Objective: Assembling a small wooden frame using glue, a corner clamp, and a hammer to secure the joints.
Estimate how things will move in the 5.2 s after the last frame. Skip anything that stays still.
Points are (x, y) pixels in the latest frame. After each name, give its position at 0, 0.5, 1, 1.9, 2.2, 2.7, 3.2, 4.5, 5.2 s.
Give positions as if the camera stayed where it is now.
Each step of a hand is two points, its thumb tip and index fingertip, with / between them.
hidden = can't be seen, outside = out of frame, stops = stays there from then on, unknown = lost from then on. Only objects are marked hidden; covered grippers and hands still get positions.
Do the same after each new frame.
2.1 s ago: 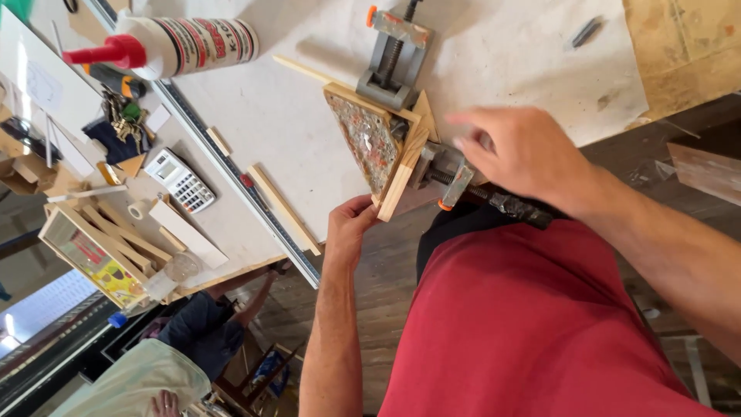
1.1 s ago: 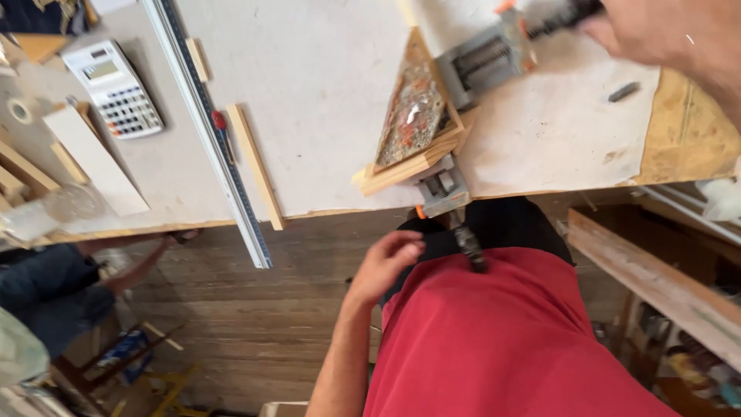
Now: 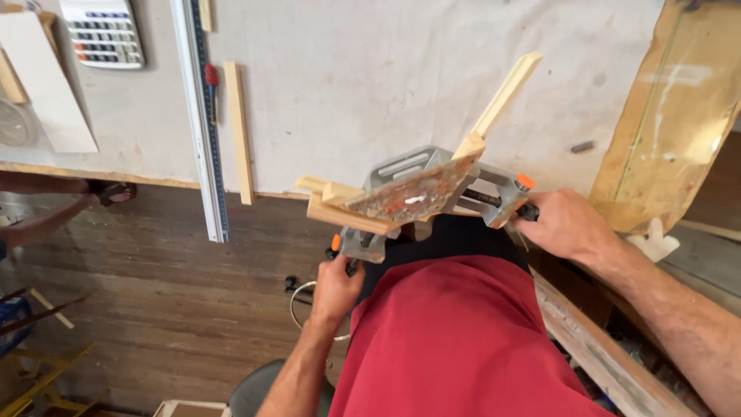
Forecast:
gray metal corner clamp: (423, 197) (408, 148) (423, 146) (420, 141) (405, 125) (411, 124) (408, 110) (406, 101) (406, 101)
paint-stained triangular block: (415, 197) (378, 113) (397, 95) (403, 110) (380, 108) (382, 108) (375, 96) stops
L-shaped wooden frame piece: (480, 127) (418, 154) (435, 142) (425, 153) (413, 134) (416, 135) (415, 119) stops
short pine spacer block: (350, 218) (351, 160) (357, 146) (355, 152) (356, 156) (362, 158) (364, 149) (356, 150) (356, 150)
thin triangular wooden shim: hidden (426, 163) (441, 159) (433, 161) (420, 138) (424, 135) (422, 123) stops
small gray strip of nails: (582, 147) (582, 147) (582, 147) (582, 147) (582, 147) (535, 167) (488, 187) (433, 229) (438, 235)
left hand: (358, 264)/(354, 271) (381, 263)/(386, 259) (358, 268)/(366, 271) (374, 252)/(380, 250) (403, 233)/(404, 225) (395, 226)/(390, 220) (407, 239)/(390, 237) (422, 245)/(425, 242) (428, 257)/(427, 250)
right hand: (511, 215)/(509, 210) (535, 144)/(591, 116) (568, 127)/(631, 112) (529, 154)/(566, 150) (501, 98)/(513, 73) (572, 143)/(571, 121) (493, 198)/(490, 181) (436, 237)/(448, 216) (438, 248)/(461, 229)

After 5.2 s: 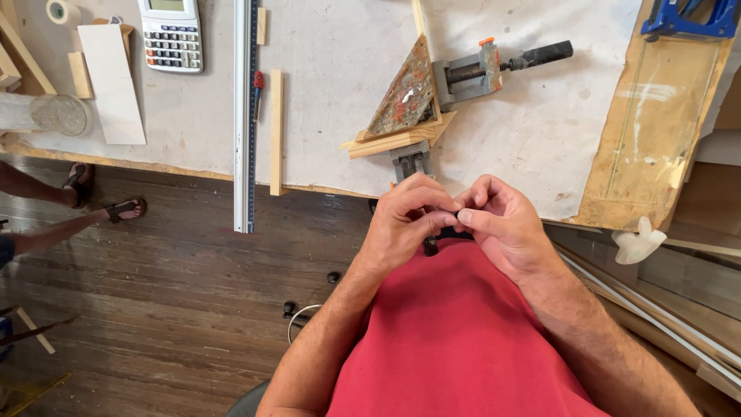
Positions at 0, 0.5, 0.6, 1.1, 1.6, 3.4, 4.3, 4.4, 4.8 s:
small gray strip of nails: (456, 215) (508, 166) (520, 155) stops
wooden-handled hammer: outside outside outside outside outside hidden (482, 148) stops
tiny nail: hidden (436, 205) (452, 204) (460, 188) hidden hidden hidden hidden hidden
left hand: (456, 213)/(455, 207) (441, 206)/(431, 203) (453, 206)/(446, 204) (453, 183)/(455, 180) (434, 146)/(433, 150) (420, 121)/(430, 129) (423, 125)/(429, 133) stops
right hand: (460, 218)/(479, 203) (500, 184)/(504, 166) (464, 201)/(460, 198) (464, 183)/(463, 185) (470, 160)/(463, 154) outside/(558, 16) (503, 190)/(496, 159) stops

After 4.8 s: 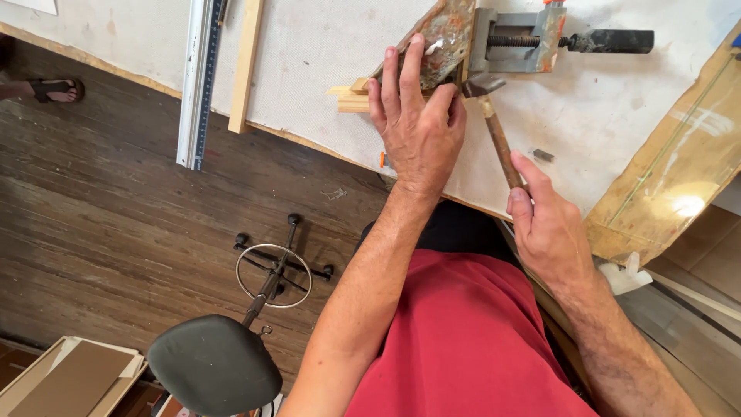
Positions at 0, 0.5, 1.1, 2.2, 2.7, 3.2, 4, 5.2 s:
gray metal corner clamp: (475, 60) (475, 60) (455, 79) (450, 77) (449, 71) (455, 79) (402, 148) (404, 135)
paint-stained triangular block: (438, 49) (438, 49) (438, 49) (438, 49) (438, 49) (438, 49) (416, 119) (420, 101)
L-shaped wooden frame piece: (464, 79) (464, 79) (464, 79) (464, 79) (464, 79) (464, 79) (401, 161) (398, 150)
short pine spacer block: (354, 104) (354, 104) (354, 104) (354, 104) (354, 104) (354, 104) (354, 110) (338, 111)
thin triangular wooden shim: (464, 98) (464, 98) (464, 98) (464, 98) (464, 98) (464, 98) (393, 165) (395, 152)
wooden-handled hammer: (498, 137) (535, 193) (520, 176) (510, 150) (507, 151) (576, 107) (735, 4) (735, 4)
left hand: (448, 94)/(452, 107) (395, 204)/(369, 185) (429, 206)/(428, 196) (430, 205)/(428, 204) (430, 206)/(427, 202) (424, 208)/(422, 206) (294, 184)/(283, 172) (252, 167)/(277, 176)
right hand: (518, 195)/(517, 156) (532, 255)/(535, 246) (522, 253)/(541, 216) (519, 235)/(535, 196) (513, 224)/(526, 188) unknown

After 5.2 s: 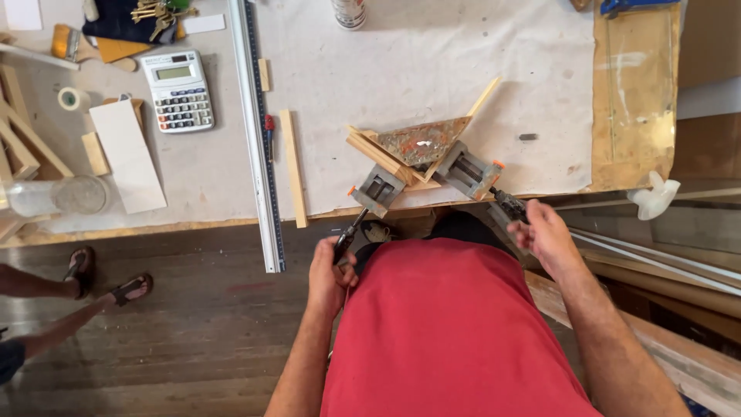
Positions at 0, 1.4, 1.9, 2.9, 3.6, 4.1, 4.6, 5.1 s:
gray metal corner clamp: (424, 168) (420, 155) (423, 141) (423, 141) (423, 141) (424, 145) (417, 125) (430, 114)
paint-stained triangular block: (423, 142) (417, 124) (415, 34) stops
L-shaped wooden frame piece: (425, 180) (432, 161) (427, 152) (452, 72) (465, 148) (334, 128) (274, 132) (268, 172)
short pine spacer block: (380, 159) (387, 134) (387, 134) (387, 134) (387, 134) (387, 134) (388, 146) (412, 156)
thin triangular wooden shim: (423, 185) (428, 165) (428, 165) (428, 165) (428, 165) (428, 165) (435, 140) (449, 127)
left hand: (326, 243)/(345, 243) (409, 180)/(372, 164) (392, 142)/(375, 119) (436, 153)/(434, 120) (444, 203)/(444, 177) (368, 183)/(374, 169) (337, 174)/(331, 160) (330, 202)/(324, 185)
right hand: (523, 208)/(523, 210) (428, 146)/(421, 81) (481, 82)/(461, 87) (447, 183)/(433, 165) (485, 121)/(463, 146) (498, 191)/(508, 157) (504, 110)/(501, 95) (478, 119)/(455, 120)

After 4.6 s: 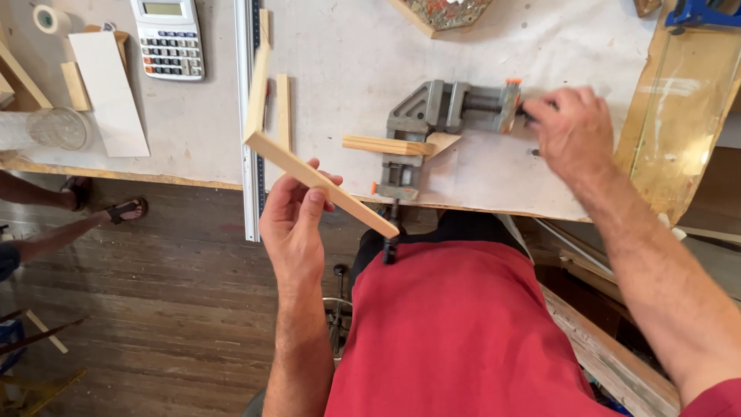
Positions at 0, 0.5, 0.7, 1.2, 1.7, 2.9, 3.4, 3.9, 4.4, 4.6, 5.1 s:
L-shaped wooden frame piece: (251, 139) (243, 175) (244, 175) (309, 223) (280, 336) (282, 301) (275, 313) stops
short pine spacer block: (388, 146) (413, 155) stops
thin triangular wooden shim: (442, 144) (460, 133) stops
left hand: (319, 188)/(315, 169) (309, 214)/(306, 192) (313, 213)/(310, 191) (369, 240)/(375, 227) (357, 275)/(350, 247) (373, 256)/(363, 230) (375, 264)/(368, 234) (375, 271)/(373, 241) (378, 273)/(374, 244) stops
right hand: (525, 123)/(525, 106) (493, 130)/(468, 127) (497, 150)/(495, 153) (442, 222)/(429, 213) (370, 231)/(385, 209) (448, 266)/(401, 219) (429, 285)/(407, 229) (435, 268)/(419, 241) (440, 263)/(416, 245) (441, 278)/(423, 270) (444, 253)/(413, 231)

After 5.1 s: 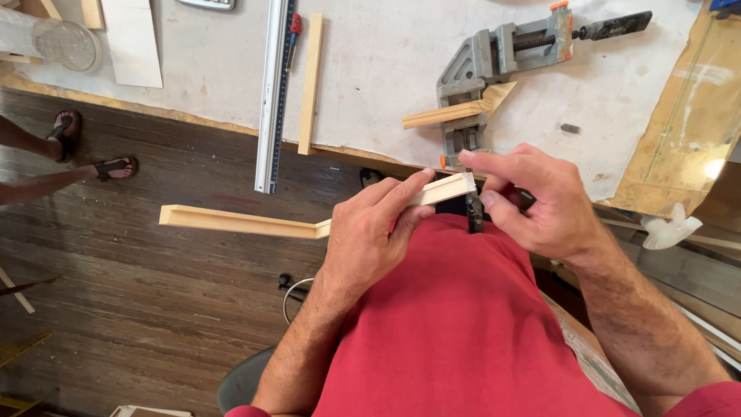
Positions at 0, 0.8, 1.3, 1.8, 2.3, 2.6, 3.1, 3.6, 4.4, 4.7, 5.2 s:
L-shaped wooden frame piece: (320, 229) (319, 226) (319, 224) (328, 226) (330, 229) (334, 232) (346, 229) (346, 231) (350, 228) stops
left hand: (428, 205)/(429, 171) (425, 200)/(426, 169) (424, 195)/(424, 162) (430, 196)/(434, 160) (426, 192)/(426, 156) (428, 195)/(431, 159) (446, 212)/(454, 176) (444, 213)/(453, 179) (447, 209)/(455, 174) (446, 204)/(455, 172) (445, 201)/(453, 167)
right hand: (492, 191)/(467, 160) (489, 191)/(465, 166) (488, 191)/(470, 167) (462, 211)/(465, 142) (475, 213)/(480, 148) (480, 220)/(476, 160) (522, 210)/(472, 159) (529, 206)/(478, 167) (517, 216)/(465, 152) (506, 218)/(464, 148) (506, 213)/(468, 149)

